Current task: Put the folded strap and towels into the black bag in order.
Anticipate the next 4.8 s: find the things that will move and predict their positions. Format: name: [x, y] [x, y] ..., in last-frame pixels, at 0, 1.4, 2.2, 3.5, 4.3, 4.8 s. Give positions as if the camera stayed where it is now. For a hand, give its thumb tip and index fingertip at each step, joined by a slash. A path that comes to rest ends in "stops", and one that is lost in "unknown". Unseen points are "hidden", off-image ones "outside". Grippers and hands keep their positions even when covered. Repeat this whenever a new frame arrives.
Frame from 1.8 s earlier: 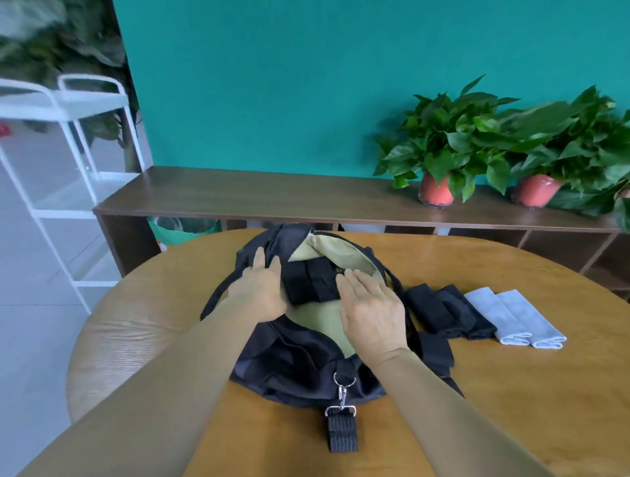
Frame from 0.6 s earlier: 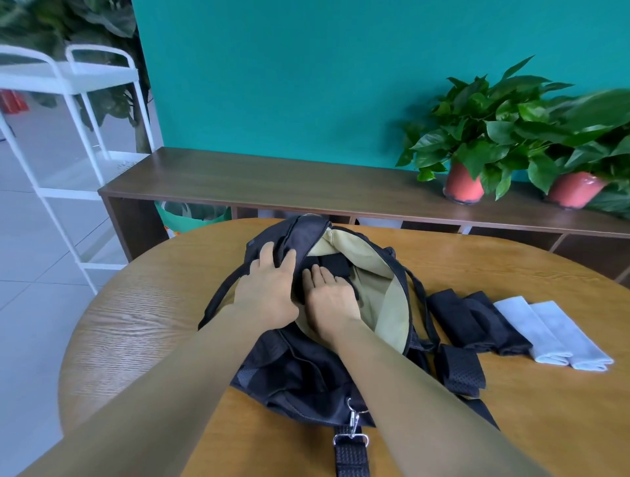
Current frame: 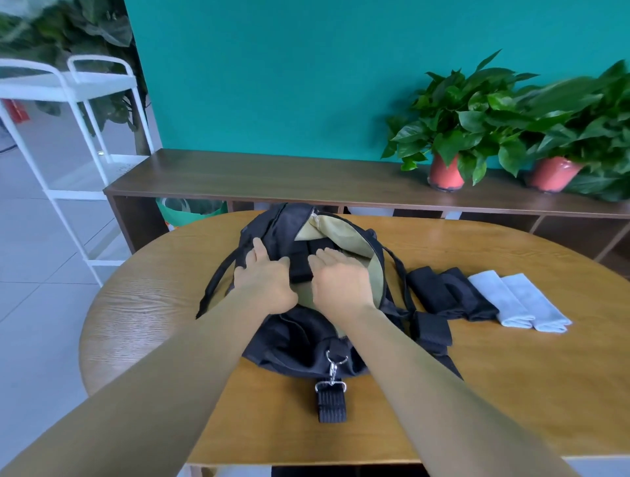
folded black strap: [432, 331] [432, 331] [432, 331] [432, 331] [426, 353] [425, 359]
left hand: [289, 293]/[287, 260] [294, 275]/[299, 249] [276, 273]/[276, 225] [289, 294]/[291, 247] [291, 305]/[297, 285] [291, 299]/[295, 281]
right hand: [325, 284]/[320, 281] [433, 322]/[415, 306] [336, 302]/[328, 278] [341, 277]/[331, 248] [434, 351]/[428, 341] [449, 329]/[444, 331]

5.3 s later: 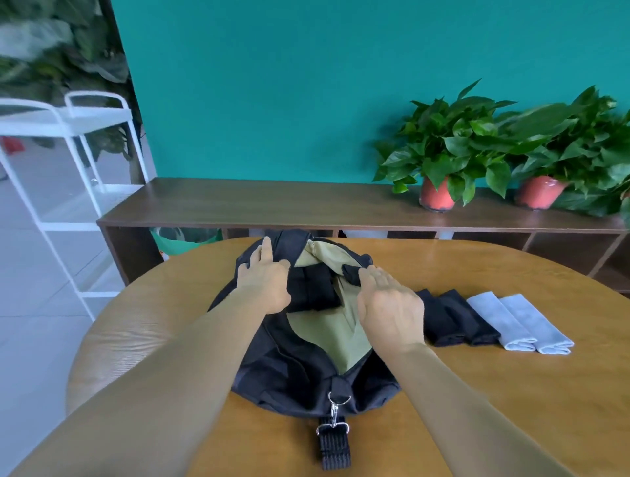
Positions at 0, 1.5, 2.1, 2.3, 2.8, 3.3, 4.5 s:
black duffel bag: [310, 329] [296, 323] [310, 324] [308, 324] [314, 328] [308, 329] [304, 329]
folded black strap: [353, 274] [323, 282] [323, 293] [323, 293] [323, 293] hidden hidden
folded black strap: hidden [421, 376] [421, 376] [421, 376] [420, 374] [343, 281] [300, 280]
left hand: [283, 290]/[288, 266] [272, 282]/[273, 239] [289, 318]/[285, 299] [289, 327]/[285, 308] [288, 326]/[287, 302] [284, 285]/[291, 247] [273, 284]/[273, 236]
right hand: [376, 289]/[367, 291] [292, 319]/[301, 296] [422, 330]/[411, 321] [429, 387]/[422, 344] [438, 389]/[421, 358] [361, 312]/[348, 284] [304, 289]/[313, 264]

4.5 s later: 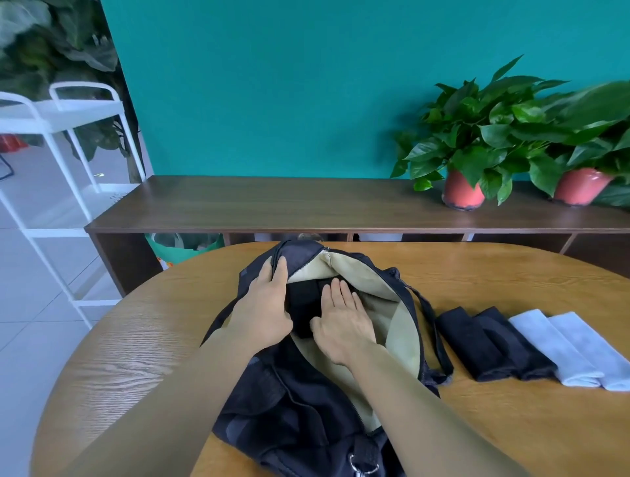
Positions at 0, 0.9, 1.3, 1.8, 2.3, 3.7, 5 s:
folded black strap: [313, 300] [322, 309] [324, 303] [324, 295] [319, 292] [323, 336] hidden
folded black towel: [474, 343] [474, 343] [474, 343] [474, 343] [474, 343] [474, 343] [497, 399]
left hand: [282, 307]/[281, 250] [298, 306]/[318, 266] [302, 329]/[301, 285] [303, 340]/[307, 287] [300, 332]/[301, 281] [334, 386]/[293, 421] [502, 364]/[502, 341]
right hand: [318, 311]/[329, 279] [335, 298]/[347, 260] [337, 300]/[347, 288] [335, 312]/[346, 298] [339, 316]/[336, 274] [388, 389]/[400, 386] [540, 415]/[520, 413]

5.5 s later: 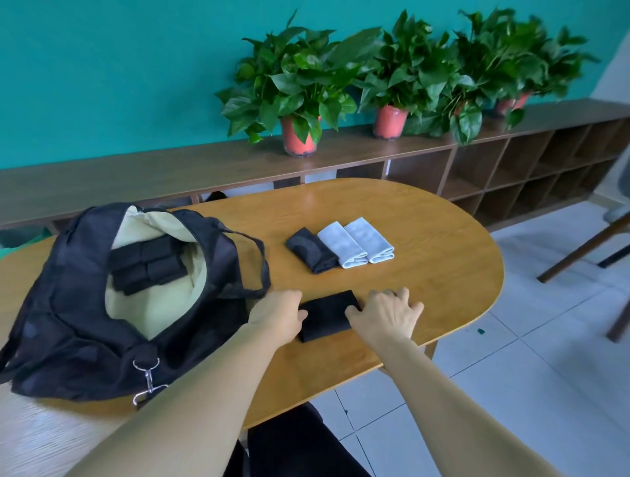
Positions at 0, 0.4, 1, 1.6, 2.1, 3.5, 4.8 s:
folded black towel: [328, 316] [328, 317] [282, 263] [143, 259] [149, 288] stops
folded black towel: [311, 250] [311, 250] [311, 250] [311, 250] [311, 250] [303, 249] [318, 306]
left hand: [304, 305]/[298, 295] [305, 307]/[302, 301] [254, 254]/[252, 238] [96, 263]/[103, 253] [121, 291]/[122, 290] [221, 255]/[243, 234] [289, 305]/[285, 295]
right hand: [355, 302]/[369, 311] [354, 304]/[359, 313] [305, 257]/[305, 259] [183, 238]/[184, 236] [181, 270]/[176, 271] [324, 262]/[316, 265] [348, 294]/[346, 295]

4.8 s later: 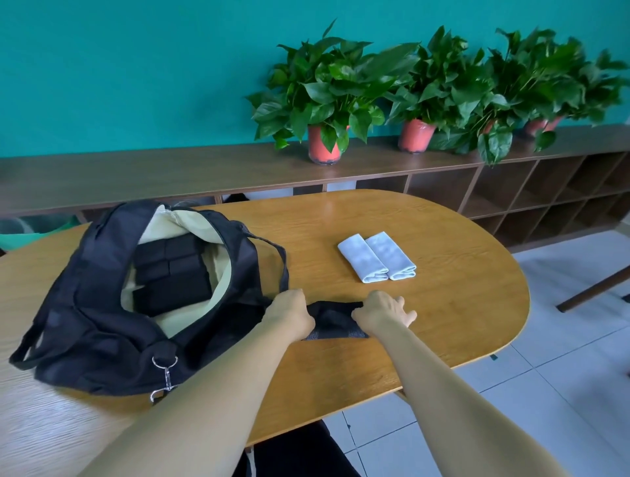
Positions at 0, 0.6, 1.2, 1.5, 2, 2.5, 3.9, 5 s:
folded black towel: [335, 320] [196, 255] [170, 310] [172, 318] [174, 323] [176, 322] [171, 318] [171, 318]
left hand: [306, 316]/[303, 305] [165, 248]/[158, 235] [142, 296]/[132, 291] [145, 307]/[130, 304] [148, 320]/[140, 315] [157, 326]/[153, 313] [153, 314]/[161, 299] [302, 257]/[308, 246]
right hand: [367, 310]/[364, 311] [240, 233]/[245, 210] [200, 290]/[203, 282] [196, 294]/[203, 285] [198, 301]/[207, 289] [195, 317]/[198, 297] [200, 314]/[194, 299] [366, 261]/[375, 249]

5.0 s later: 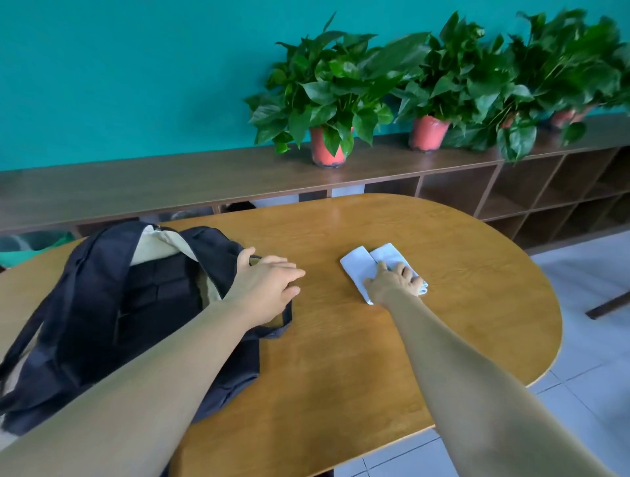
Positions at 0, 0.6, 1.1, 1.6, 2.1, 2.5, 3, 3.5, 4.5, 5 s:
folded pale blue towel: [362, 272] [334, 338] [326, 364] [334, 362] [339, 374] [347, 377] [290, 331] [120, 305] [143, 320] [143, 320]
folded pale blue towel: [396, 264] [340, 302] [327, 321] [339, 320] stops
left hand: [299, 280]/[306, 266] [292, 303]/[300, 288] [305, 339]/[307, 320] [302, 336]/[299, 337] [306, 356]/[298, 347] [314, 376]/[303, 363] [263, 328]/[244, 332] [104, 287]/[86, 277] [111, 325]/[134, 315] [112, 322]/[136, 310]
right hand: [373, 278]/[383, 263] [358, 331]/[331, 301] [337, 337]/[339, 306] [356, 325]/[364, 301] [371, 373]/[379, 375] [369, 378]/[374, 372] [316, 321]/[326, 300] [181, 292]/[184, 287] [180, 313]/[180, 307] [185, 312]/[181, 309]

